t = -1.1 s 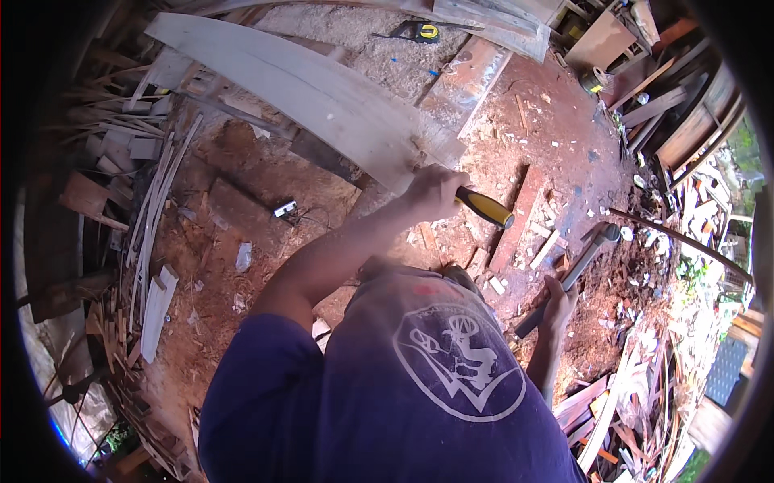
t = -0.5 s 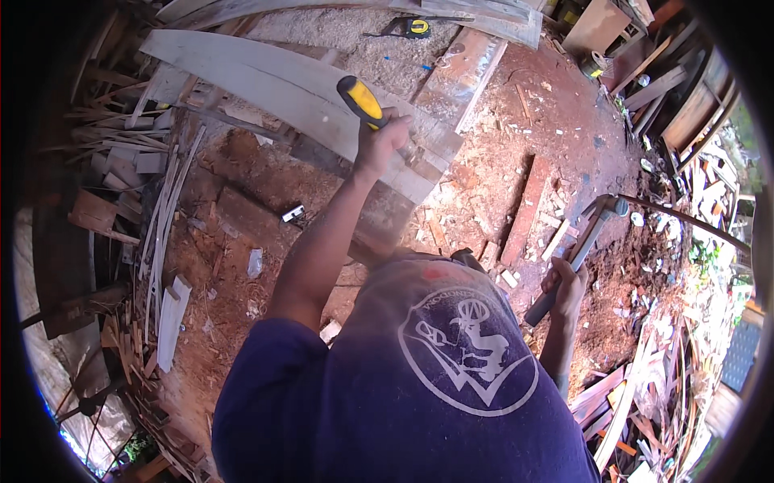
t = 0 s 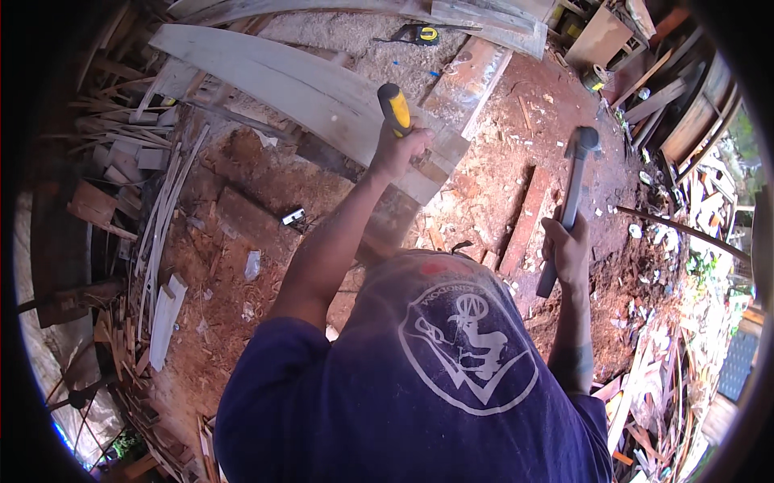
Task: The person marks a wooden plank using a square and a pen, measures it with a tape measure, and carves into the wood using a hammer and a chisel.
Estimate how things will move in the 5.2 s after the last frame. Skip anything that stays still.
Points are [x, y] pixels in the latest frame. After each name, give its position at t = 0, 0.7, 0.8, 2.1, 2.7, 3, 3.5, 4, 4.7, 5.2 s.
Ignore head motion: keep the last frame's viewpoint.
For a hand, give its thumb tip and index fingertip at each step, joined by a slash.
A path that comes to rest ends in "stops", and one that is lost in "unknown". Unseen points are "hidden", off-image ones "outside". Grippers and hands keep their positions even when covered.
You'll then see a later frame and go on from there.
chisel with yellow and black handle: [402, 126] [410, 125] [409, 126] [370, 161] [423, 133] [440, 139] [439, 136] [442, 167] [391, 200] [403, 184]
claw hammer with wooden handle: [571, 203] [676, 50] [681, 49] [579, 159] [568, 149] [698, 190] [714, 186] [628, 170] [596, 214] [593, 214]
left hand: [427, 133]/[415, 144] [432, 135]/[419, 143] [431, 134]/[416, 144] [414, 151]/[405, 170] [446, 132]/[438, 142] [458, 145]/[458, 130] [463, 143]/[438, 152] [463, 159]/[447, 171] [413, 195]/[412, 189] [435, 179]/[419, 179]
right hand: [549, 217]/[555, 223] [613, 40]/[622, 46] [593, 39]/[597, 48] [554, 185]/[563, 190] [547, 172]/[559, 177] [655, 161]/[654, 177] [670, 142]/[668, 158] [595, 188]/[602, 194] [572, 224]/[578, 229] [569, 222]/[574, 226]

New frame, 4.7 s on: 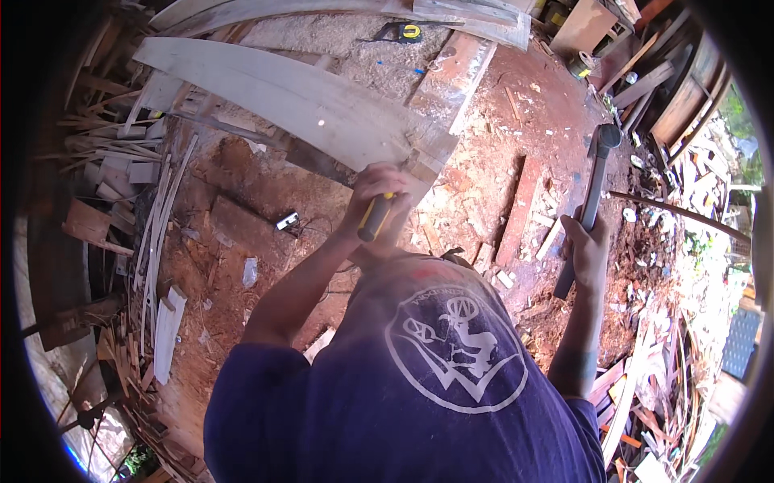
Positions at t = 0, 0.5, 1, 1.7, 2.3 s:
chisel with yellow and black handle: [385, 202] [396, 184] [411, 151] [405, 152] [415, 129]
claw hammer with wooden handle: [590, 205] [587, 206] [579, 189] [482, 179] [528, 185]
left hand: [406, 195]/[405, 189] [428, 179]/[412, 179] [437, 147]/[419, 157] [428, 156]/[416, 161] [431, 125]/[424, 123]
right hand: [566, 217]/[572, 222] [563, 215]/[568, 219] [560, 201]/[564, 205] [480, 193]/[490, 189] [514, 200]/[526, 204]

